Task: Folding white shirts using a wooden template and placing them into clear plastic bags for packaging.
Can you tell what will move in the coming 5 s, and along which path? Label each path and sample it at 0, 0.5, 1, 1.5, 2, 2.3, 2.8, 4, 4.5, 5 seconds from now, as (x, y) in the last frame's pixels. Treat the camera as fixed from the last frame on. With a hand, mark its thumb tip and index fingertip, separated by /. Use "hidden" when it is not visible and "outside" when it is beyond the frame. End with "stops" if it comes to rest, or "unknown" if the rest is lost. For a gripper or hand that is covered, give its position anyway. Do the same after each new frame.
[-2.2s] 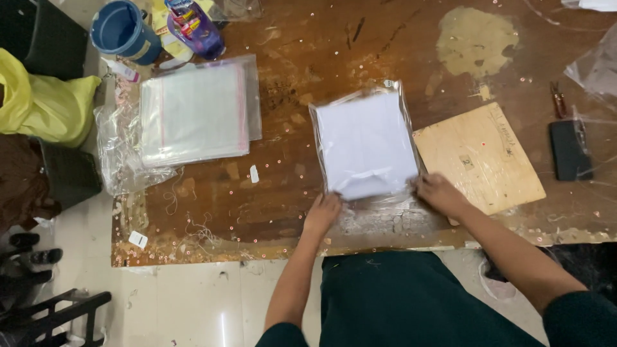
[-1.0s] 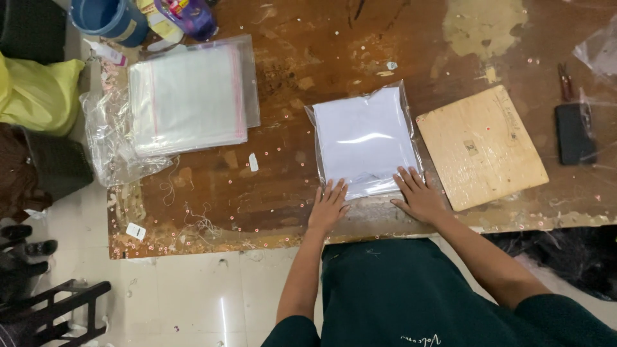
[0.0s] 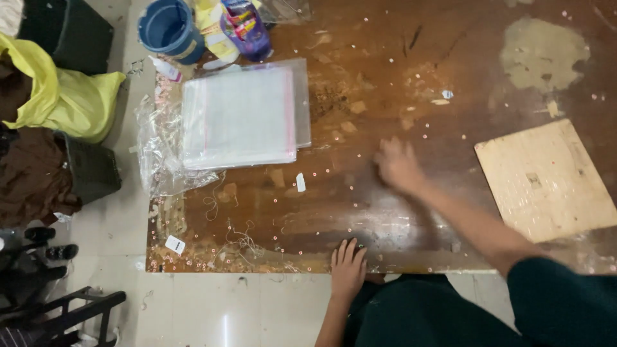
white short-sleeved shirt: hidden outside outside outside outside outside outside (597, 289) (404, 184) (427, 195)
left hand: (364, 260)/(364, 249) (353, 326)/(340, 316) outside outside outside outside outside (478, 333)/(477, 336) (343, 253)/(332, 243) (389, 172)/(384, 156)
right hand: (384, 165)/(380, 159) (361, 306)/(344, 297) outside outside outside outside outside outside (376, 152)/(376, 130) (485, 223)/(509, 211)

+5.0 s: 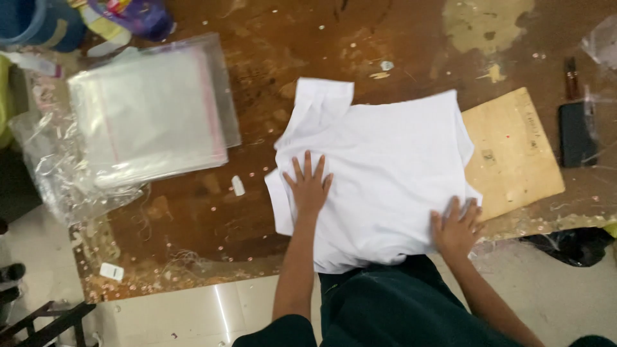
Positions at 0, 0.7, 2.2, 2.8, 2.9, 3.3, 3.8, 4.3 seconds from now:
white short-sleeved shirt: (378, 178) (381, 180) (381, 164) (389, 171) (391, 168) (389, 173) (379, 167) (375, 181)
left hand: (330, 174)/(322, 157) (328, 203)/(311, 190) (337, 126)/(329, 110) (342, 134)/(335, 117) (342, 135)/(335, 118) (335, 126)/(327, 109) (322, 188)/(309, 173) (325, 199)/(310, 183)
right hand: (431, 212)/(453, 195) (442, 183)/(451, 163) (342, 60)/(341, 39) (446, 68)/(451, 47) (458, 52)/(472, 34) (468, 66)/(492, 44) (403, 180)/(408, 159) (537, 193)/(558, 183)

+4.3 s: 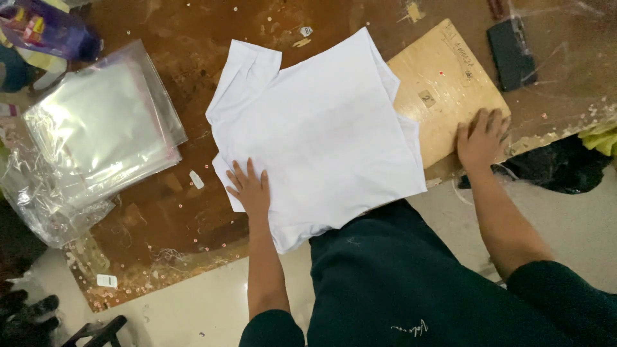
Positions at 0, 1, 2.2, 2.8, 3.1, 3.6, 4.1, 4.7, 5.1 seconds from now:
white short-sleeved shirt: (318, 145) (318, 145) (318, 145) (329, 146) (332, 154) (320, 131) (314, 128) (321, 119) (320, 120)
wooden folding template board: (442, 94) (374, 47) (264, 165) (253, 164) stops
left hand: (263, 171)/(248, 159) (266, 219)/(262, 212) (216, 214)/(208, 210) (301, 254)/(288, 242) (284, 260)/(272, 246) (246, 194)/(238, 185) (279, 209)/(270, 192) (306, 193)/(299, 175) (307, 193)/(300, 176)
right hand: (464, 123)/(484, 110) (413, 19)/outside (417, 203)/(440, 191) (399, 197)/(388, 209) (405, 198)/(398, 204) (362, 177)/(364, 170) (407, 153)/(427, 138) (338, 180)/(344, 181) (470, 125)/(471, 128)

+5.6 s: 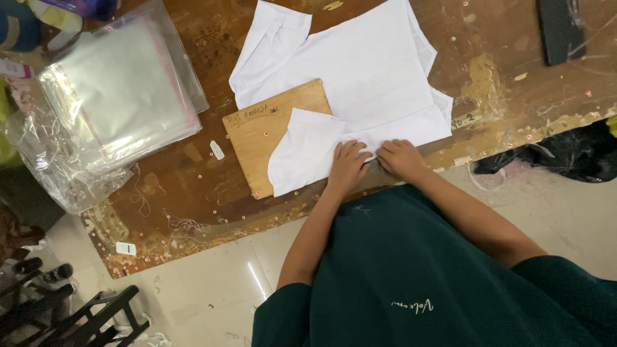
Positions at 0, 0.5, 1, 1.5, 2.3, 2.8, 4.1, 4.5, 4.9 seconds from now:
white short-sleeved shirt: (349, 92) (349, 92) (356, 84) (363, 77) (354, 87) (352, 94) (349, 88) stops
red-handled thread snips: hidden hidden outside outside (409, 132) (419, 138) (400, 125) (389, 137) (390, 119)
left hand: (368, 165)/(370, 156) (373, 162)/(379, 156) (384, 151)/(381, 150) (378, 135)/(381, 137) (375, 162)/(379, 148) (382, 156)/(385, 155) (367, 146)/(369, 138) (368, 139)/(370, 131) (367, 140)/(369, 130)
right hand: (379, 158)/(381, 155) (388, 147)/(390, 148) (470, 70)/(467, 71) outside (411, 139)/(401, 130) (415, 145)/(409, 136) (394, 137)/(393, 124) (385, 142)/(381, 134) (383, 123)/(382, 123)

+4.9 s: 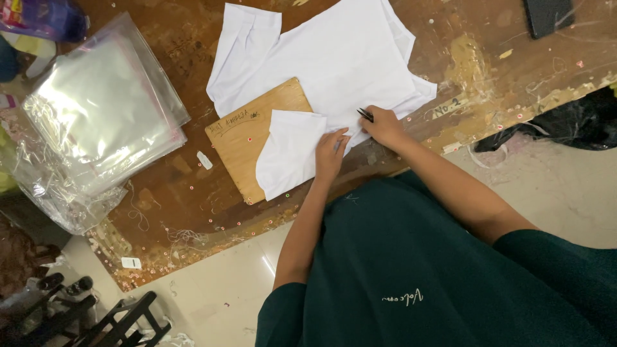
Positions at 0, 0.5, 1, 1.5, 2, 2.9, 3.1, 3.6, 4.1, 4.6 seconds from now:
white short-sleeved shirt: (328, 85) (325, 84) (326, 86) (327, 84) (325, 84) (326, 84) (324, 86) (315, 82) (307, 76) (319, 97)
red-handled thread snips: (367, 116) (365, 117) (365, 139) (363, 138) (359, 141) (408, 96) (454, 67) (460, 64) stops
left hand: (347, 138)/(348, 129) (340, 137)/(342, 126) (340, 135)/(342, 126) (340, 137)/(343, 127) (338, 137)/(346, 127) (253, 166)/(246, 153) (233, 186)/(208, 182) (293, 145)/(284, 133) (204, 96)/(192, 92) (212, 109)/(212, 109)
right hand: (362, 119)/(362, 119) (358, 119)/(360, 119) (358, 143)/(362, 136) (357, 142)/(361, 135) (353, 143)/(359, 139) (401, 102)/(405, 95) (444, 69)/(453, 63) (377, 98)/(380, 89) (346, 9)/outside (368, 25)/(366, 20)

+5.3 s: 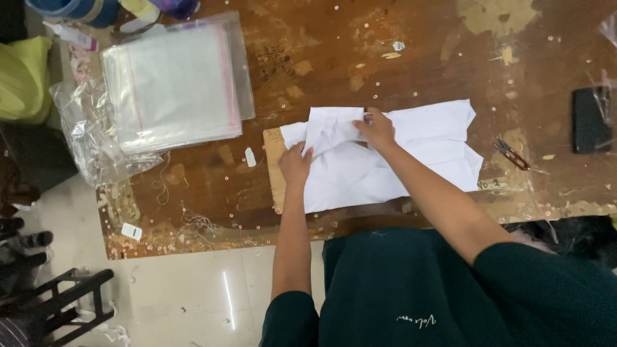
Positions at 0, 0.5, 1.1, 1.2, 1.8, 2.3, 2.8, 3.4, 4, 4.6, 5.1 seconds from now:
white short-sleeved shirt: (378, 156) (376, 161) (381, 157) (380, 160) (378, 160) (381, 158) (382, 154) (382, 154) (385, 158) (366, 159) (326, 170)
red-handled thread snips: (513, 155) (513, 155) (513, 155) (513, 155) (503, 156) (426, 109) (395, 116) (394, 115) (526, 113) stops
left hand: (311, 151)/(306, 146) (305, 167)/(308, 168) (331, 145)/(322, 131) (357, 152)/(351, 138) (394, 126)/(390, 125) (384, 117)/(382, 120) (386, 113)/(382, 118) (382, 115)/(379, 117) (423, 203)/(424, 191) (421, 200)/(422, 185) (301, 214)/(305, 210)
right hand: (359, 124)/(368, 113) (383, 158)/(373, 149) (432, 127)/(445, 107) (433, 125)/(443, 106) (504, 157)/(510, 149) (428, 111)/(430, 110) (403, 116)/(403, 109) (403, 113)/(405, 109) (486, 108)/(493, 94) (412, 110)/(406, 99) (288, 132)/(289, 133)

